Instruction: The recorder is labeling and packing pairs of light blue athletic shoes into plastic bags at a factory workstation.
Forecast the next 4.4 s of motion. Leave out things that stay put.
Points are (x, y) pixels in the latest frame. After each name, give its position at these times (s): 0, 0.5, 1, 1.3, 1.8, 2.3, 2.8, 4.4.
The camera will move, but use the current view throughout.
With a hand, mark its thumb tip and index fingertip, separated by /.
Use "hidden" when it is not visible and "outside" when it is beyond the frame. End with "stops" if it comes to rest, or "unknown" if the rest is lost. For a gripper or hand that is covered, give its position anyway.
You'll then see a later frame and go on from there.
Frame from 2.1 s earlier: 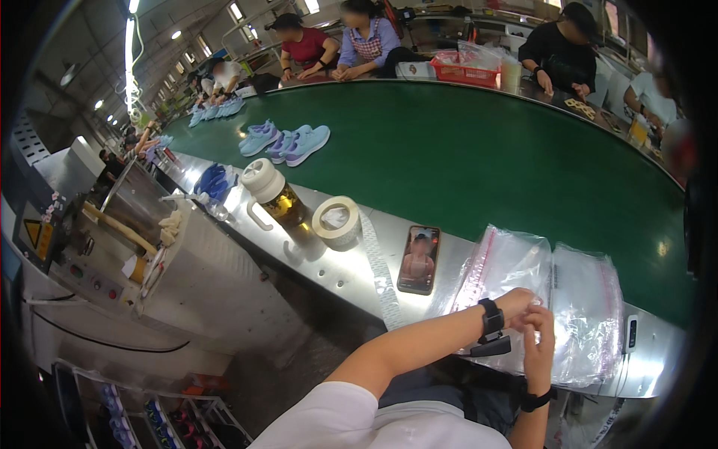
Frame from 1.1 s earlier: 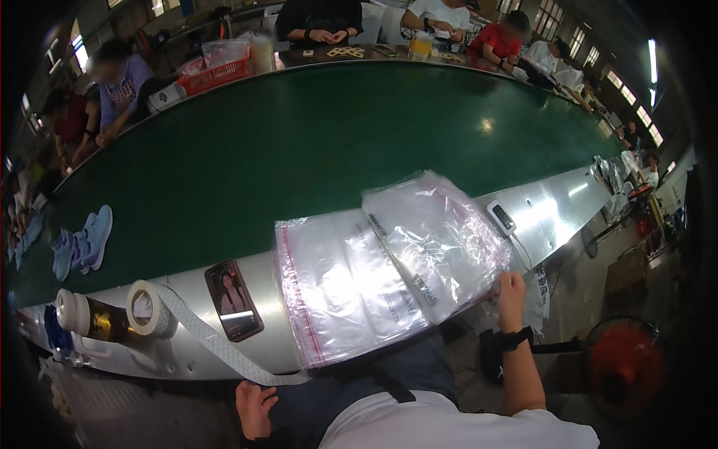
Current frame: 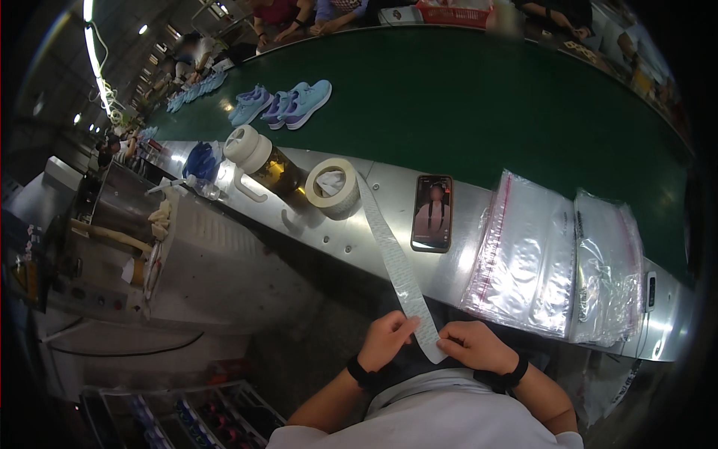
white label backing strip: (398, 269) (404, 245) (401, 242) (399, 264) (396, 238) (396, 238) (396, 238) hidden
clear plastic bag with pink seal: (523, 256) (523, 256) (523, 256) (523, 256) (530, 250) (530, 250) (534, 246) (628, 287)
small white label: hidden (429, 319) (420, 321) (389, 300) (482, 329) (480, 319) (533, 255) hidden
left hand: (416, 321)/(412, 329) (430, 325)/(431, 321) (411, 317)/(416, 324) (375, 296)/(383, 303) (475, 327)/(480, 298) (474, 313)/(478, 291) (527, 233)/(539, 255) (377, 287)/(375, 281)
right hand: (440, 344)/(444, 343) (431, 324)/(436, 322) (434, 323)/(435, 324) (448, 344)/(453, 339) (509, 281)/(523, 271) (528, 278)/(531, 280) (560, 284)/(555, 287) (582, 296)/(606, 283)

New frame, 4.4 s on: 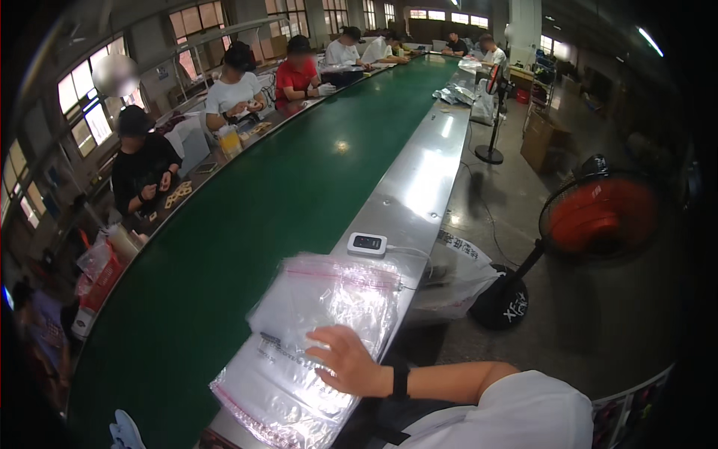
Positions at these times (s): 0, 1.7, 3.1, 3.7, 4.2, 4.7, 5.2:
clear plastic bag with pink seal: (331, 309) (317, 317) stops
small white label: hidden hidden (343, 446) (341, 446) (336, 448) (282, 402) (290, 390)
left hand: outside outside outside/(307, 444) outside/(305, 445) outside/(301, 444) (268, 402)/(278, 392) (277, 390)/(283, 381)
right hand: (322, 368)/(312, 347) outside (298, 414)/(294, 404) (294, 422)/(290, 407) (300, 396)/(303, 394) (305, 384)/(304, 380) (299, 386)/(293, 381)

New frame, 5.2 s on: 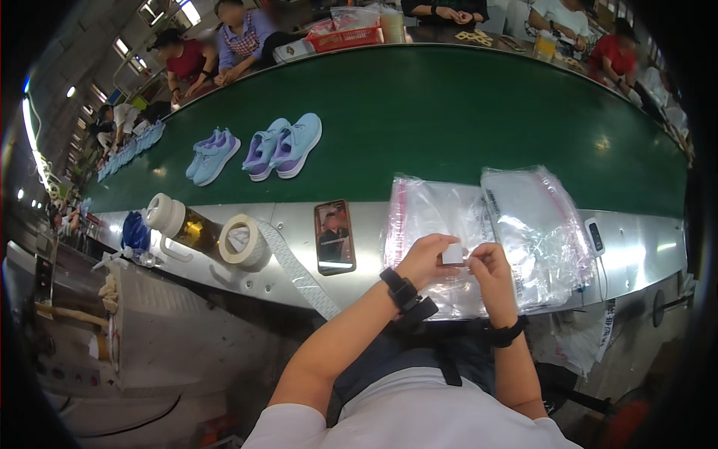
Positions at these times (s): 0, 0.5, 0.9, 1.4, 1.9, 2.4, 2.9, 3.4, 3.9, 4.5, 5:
light blue athletic shoe: (266, 148) (266, 148) (266, 148) (266, 148) (266, 148) (287, 133) (300, 133) (370, 111) (434, 245) (428, 242) (442, 229)
light blue athletic shoe: (297, 146) (297, 146) (297, 146) (297, 146) (297, 146) (314, 129) (326, 128) (445, 140) (493, 238) (480, 253) (486, 250)
clear plastic bag with pink seal: (438, 238) (439, 240) (443, 245) (543, 244) (536, 233) (545, 245) stops
left hand: (446, 243)/(456, 242) (457, 245)/(464, 248) (412, 265)/(420, 259) (329, 295)/(339, 286) (291, 197)/(279, 185) (321, 176)/(310, 154) (336, 178)/(324, 161) (390, 200)/(388, 197) (407, 269)/(404, 237) (402, 294)/(398, 264) (407, 306)/(414, 298)
right hand: (472, 261)/(475, 253) (456, 275)/(461, 258) (433, 304)/(430, 278) (577, 292)/(579, 293) (531, 191)/(529, 176) (498, 185)/(507, 182) (511, 192)/(517, 186) (448, 255)/(458, 224) (474, 281)/(463, 254) (465, 295)/(448, 276) (460, 294)/(453, 270)

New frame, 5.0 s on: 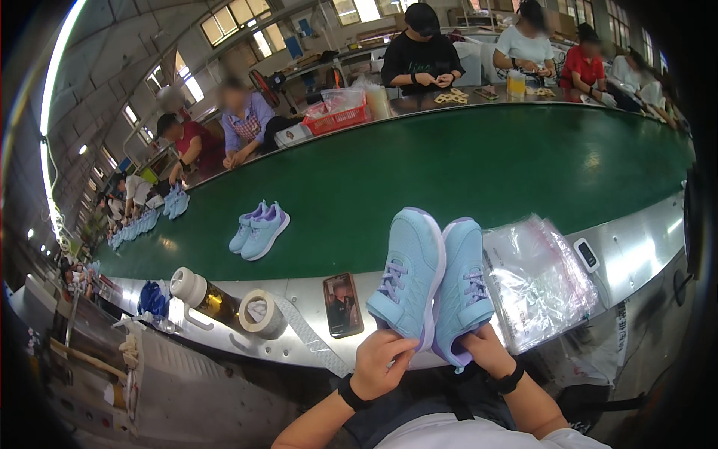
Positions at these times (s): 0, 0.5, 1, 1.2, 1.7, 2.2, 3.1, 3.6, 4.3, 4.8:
light blue athletic shoe: (408, 278) (402, 284) (394, 290) (385, 298) (371, 304) (373, 304) (386, 301) (383, 292) (500, 239) (618, 205)
light blue athletic shoe: (462, 292) (456, 296) (446, 296) (442, 297) (424, 298) (423, 303) (430, 314) (416, 281) (525, 294) (642, 211)
left hand: (409, 352)/(412, 343) (402, 354)/(404, 346) (399, 353)/(401, 343) (407, 353)/(413, 331) (431, 357)/(435, 332) (420, 354)/(423, 342) (424, 344)/(428, 333) (453, 320)/(448, 321) (460, 352)/(478, 342) (363, 357)/(369, 353)
right hand: (458, 337)/(449, 318) (456, 340)/(449, 325) (459, 338)/(450, 323) (466, 337)/(457, 313) (473, 320)/(445, 312) (460, 338)/(453, 313) (433, 364)/(436, 317) (443, 287)/(431, 294) (486, 268)/(470, 285) (625, 234)/(631, 242)

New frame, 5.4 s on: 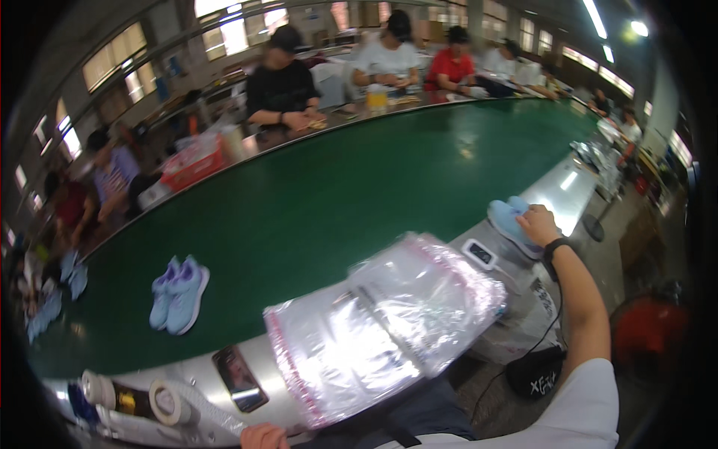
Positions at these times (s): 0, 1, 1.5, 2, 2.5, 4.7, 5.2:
light blue athletic shoe: (524, 211) hidden hidden hidden (539, 224) stops
light blue athletic shoe: (187, 296) (187, 296) (224, 291) (223, 318) (229, 346) (264, 397) (300, 389)
light blue athletic shoe: (163, 295) (163, 295) (176, 292) (189, 304) (188, 328) (305, 386) (332, 367)
left hand: (283, 436)/(283, 431) (291, 436)/(283, 429) (285, 433)/(281, 430) (269, 436)/(264, 425) (249, 405)/(259, 368) (221, 415)/(273, 374) (284, 396)/(307, 375)
right hand: (519, 222)/(525, 222) (203, 258)/(201, 258) (218, 272)/(220, 274) (230, 315)/(227, 310) (272, 368)/(263, 366) (349, 391)/(326, 368) (371, 402)/(346, 401)

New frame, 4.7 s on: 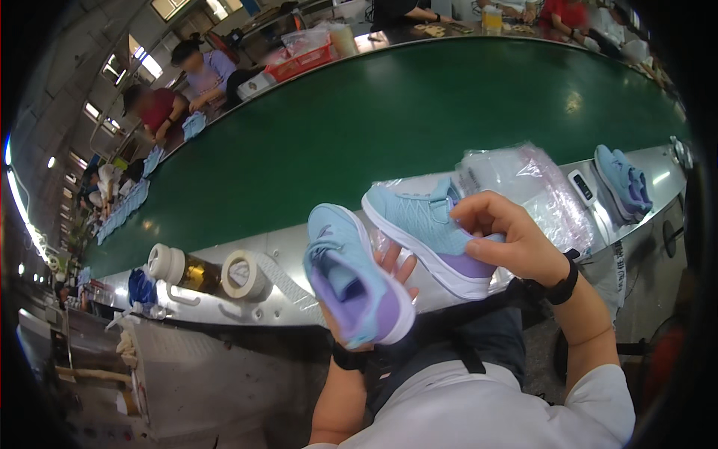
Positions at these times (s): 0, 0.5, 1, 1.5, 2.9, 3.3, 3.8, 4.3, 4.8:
light blue athletic shoe: (353, 275) (400, 265) (494, 204) (660, 176) (643, 172) (643, 172) (643, 172) hidden hidden
light blue athletic shoe: (431, 237) (454, 230) (525, 187) (678, 177) hidden hidden hidden hidden hidden
left hand: (309, 280)/(379, 243) (389, 262)/(415, 247) (399, 274)/(424, 253) (391, 275)/(409, 267) (409, 296)/(411, 291) (393, 339)/(389, 341) (373, 304)/(315, 275) (353, 299)/(314, 271) (348, 323)/(326, 307)
right hand: (465, 260)/(450, 228) (474, 286)/(453, 277) (540, 254)/(529, 222) (667, 199)/(664, 191) (668, 206)/(667, 192) (555, 242)/(546, 231) (418, 313)/(405, 306) (435, 311)/(426, 305) (435, 317)/(430, 313)

